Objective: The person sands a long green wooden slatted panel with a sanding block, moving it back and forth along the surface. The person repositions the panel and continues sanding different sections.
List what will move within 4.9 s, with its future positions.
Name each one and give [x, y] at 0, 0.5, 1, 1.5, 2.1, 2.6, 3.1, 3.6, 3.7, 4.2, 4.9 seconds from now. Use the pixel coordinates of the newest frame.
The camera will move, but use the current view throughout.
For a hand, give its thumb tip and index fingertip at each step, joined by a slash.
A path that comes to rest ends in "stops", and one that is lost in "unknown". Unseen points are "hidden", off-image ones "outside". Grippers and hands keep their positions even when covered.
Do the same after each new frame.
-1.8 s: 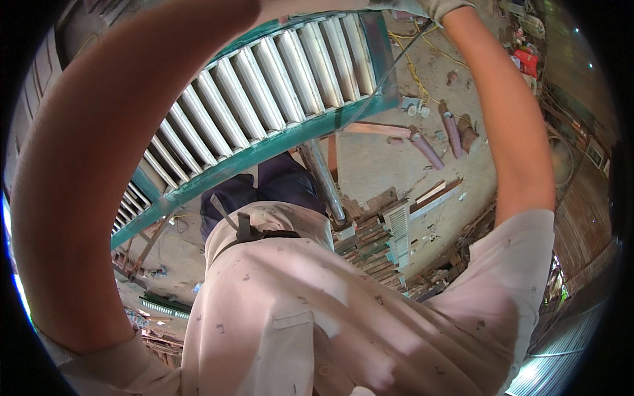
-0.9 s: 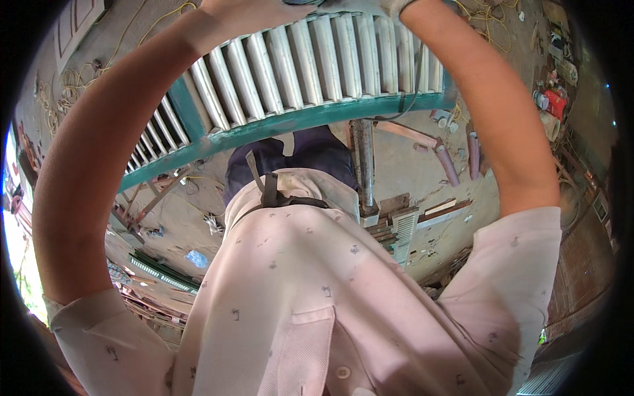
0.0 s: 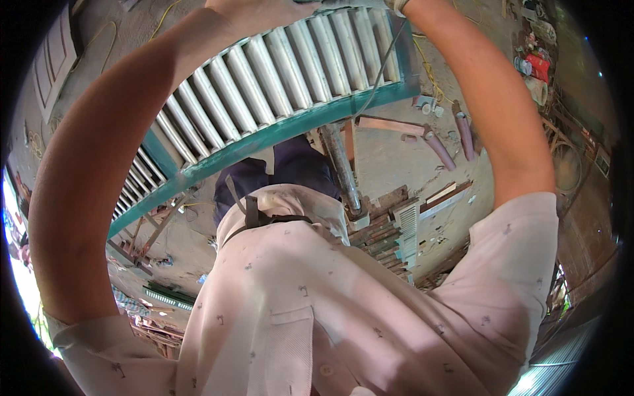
grey electric hand sander: hidden hidden hidden [158, 70] [117, 107] [120, 99] [172, 52] outside outside outside outside
left hand: outside outside outside [158, 76]/[140, 41] [121, 117]/[102, 86] [121, 115]/[102, 81] [169, 73]/[147, 40] [275, 15]/outside [298, 6]/outside outside outside
right hand: outside outside outside [177, 35]/[185, 23] [132, 79]/[138, 65] [137, 86]/[141, 62] [191, 44]/[194, 21] [295, 3]/outside outside outside outside

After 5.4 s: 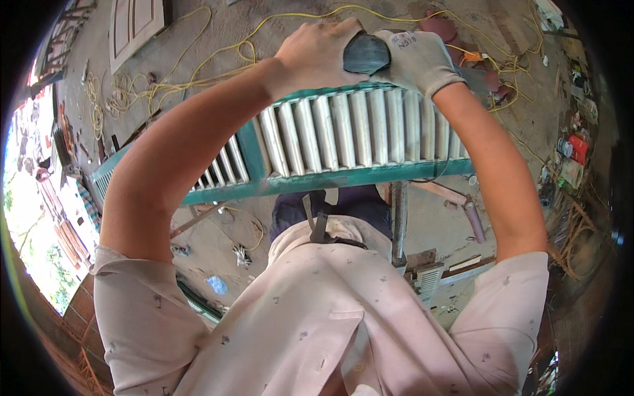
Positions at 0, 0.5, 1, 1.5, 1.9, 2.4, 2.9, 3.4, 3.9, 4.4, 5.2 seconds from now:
grey electric hand sander: [367, 54] [230, 86] [268, 71] [245, 83] [245, 83] [245, 86] [271, 84] [299, 81] [307, 77] [392, 62] [494, 77]
left hand: [361, 73]/[366, 29] [234, 100]/[226, 64] [274, 85]/[246, 66] [259, 90]/[224, 72] [262, 88]/[221, 78] [259, 92]/[222, 73] [276, 86]/[260, 50] [296, 94]/[286, 56] [314, 90]/[308, 50] [399, 79]/[398, 40] [491, 87]/[504, 63]
right hand: [376, 66]/[383, 43] [254, 86]/[257, 64] [285, 74]/[285, 49] [270, 67]/[262, 53] [268, 62]/[259, 54] [270, 64]/[265, 53] [295, 68]/[298, 50] [324, 68]/[326, 57] [340, 65]/[342, 57] [415, 55]/[416, 50] [496, 87]/[502, 84]

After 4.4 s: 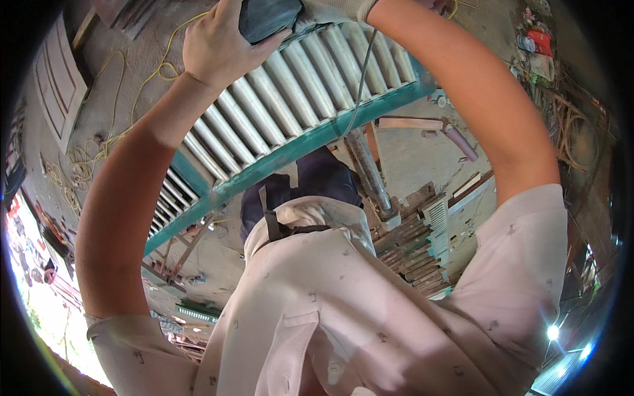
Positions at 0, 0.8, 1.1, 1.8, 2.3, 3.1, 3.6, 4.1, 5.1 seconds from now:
grey electric hand sander: [269, 18] outside [431, 1] [424, 4] outside [180, 88] [135, 126] [179, 186] [167, 159]
left hand: [281, 31]/outside outside outside [230, 113]/[206, 80] [205, 139]/[181, 116] [207, 220]/[195, 215] [173, 222]/[164, 219] [137, 206]/[123, 210] [140, 205]/[121, 208]
right hand: outside outside [427, 24]/[440, 12] [434, 32]/[446, 31] [418, 13]/outside [208, 76]/[186, 54] [156, 147]/[153, 107] [179, 195]/[169, 158] [157, 157]/[149, 119]

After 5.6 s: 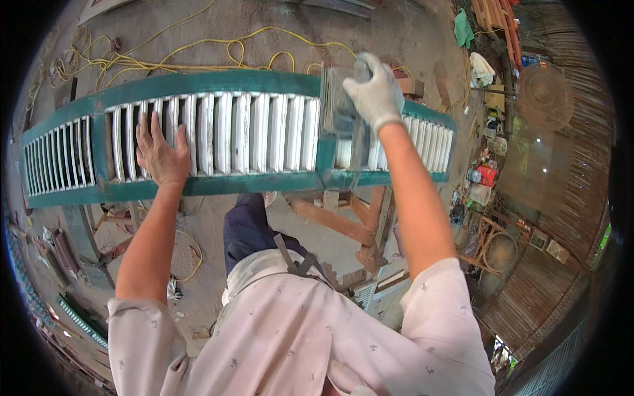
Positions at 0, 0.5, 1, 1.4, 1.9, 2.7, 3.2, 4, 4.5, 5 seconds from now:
grey electric hand sander: [347, 97] [339, 148] [337, 152] [352, 167] [365, 144] [353, 196] [358, 134] [359, 172] [359, 109] [368, 192]
left hand: [180, 128]/[154, 111] [180, 128]/[154, 113] [178, 128]/[152, 113] [358, 156]/[356, 127] [387, 114]/[372, 115] [376, 173]/[366, 171] [372, 103]/[366, 103] [380, 145]/[372, 144] [377, 76]/[370, 80] [375, 160]/[364, 158]
right hand: [348, 83]/[362, 59] [340, 138]/[358, 109] [338, 145]/[355, 117] [336, 190]/[369, 170] [352, 161]/[364, 148] [335, 214]/[357, 197] [341, 150]/[368, 138] [341, 185]/[364, 178] [343, 122]/[362, 119] [359, 203]/[371, 177]

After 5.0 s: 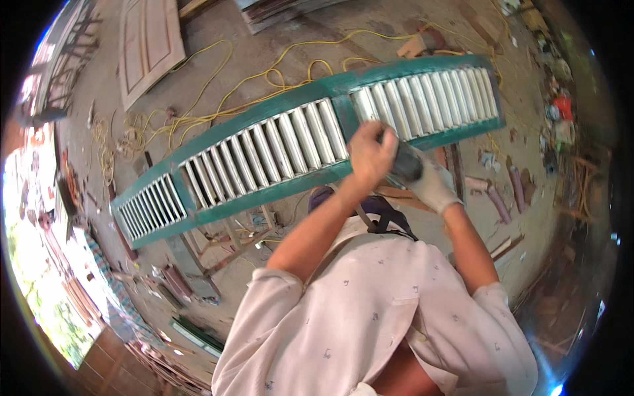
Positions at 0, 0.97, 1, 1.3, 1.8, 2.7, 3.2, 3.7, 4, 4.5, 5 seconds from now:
grey electric hand sander: [401, 163] [291, 209] [282, 213] [217, 230] [215, 237] [238, 231] [213, 235] [266, 220] [316, 201] [267, 217] [224, 232]
left hand: [389, 132]/[384, 133] [270, 204]/[271, 209] [258, 208]/[261, 212] [198, 230]/[203, 230] [195, 232]/[196, 234] [218, 231]/[217, 235] [214, 253]/[206, 224] [266, 244]/[257, 209] [313, 226]/[307, 193] [271, 240]/[255, 208] [226, 249]/[212, 223]
right hand: [399, 177]/[405, 148] [315, 214]/[297, 181] [303, 217]/[286, 184] [237, 233]/[222, 205] [237, 252]/[228, 212] [266, 245]/[256, 208] [231, 231]/[228, 213] [289, 223]/[283, 196] [343, 204]/[331, 176] [292, 221]/[285, 192] [249, 230]/[245, 215]

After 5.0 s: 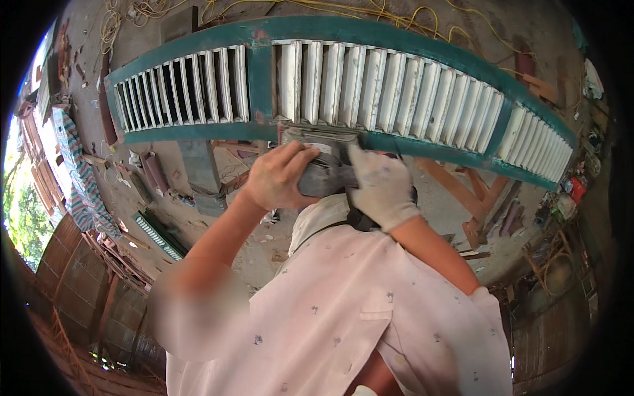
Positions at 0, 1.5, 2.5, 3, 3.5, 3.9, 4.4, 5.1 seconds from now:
grey electric hand sander: [323, 165] [352, 168] [475, 182] [481, 183] [470, 179] [392, 170] [327, 162] [338, 168]
left hand: [317, 190]/[317, 150] [341, 191]/[344, 151] [470, 203]/[479, 173] [476, 204]/[486, 175] [462, 203]/[474, 173] [377, 193]/[384, 159] [304, 182]/[308, 152] [306, 186]/[317, 161]
right hand: [362, 177]/[361, 154] [390, 186]/[394, 176] [486, 195]/[494, 185] [499, 193]/[500, 186] [486, 192]/[489, 183] [418, 184]/[426, 173] [355, 180]/[362, 168] [358, 195]/[369, 186]

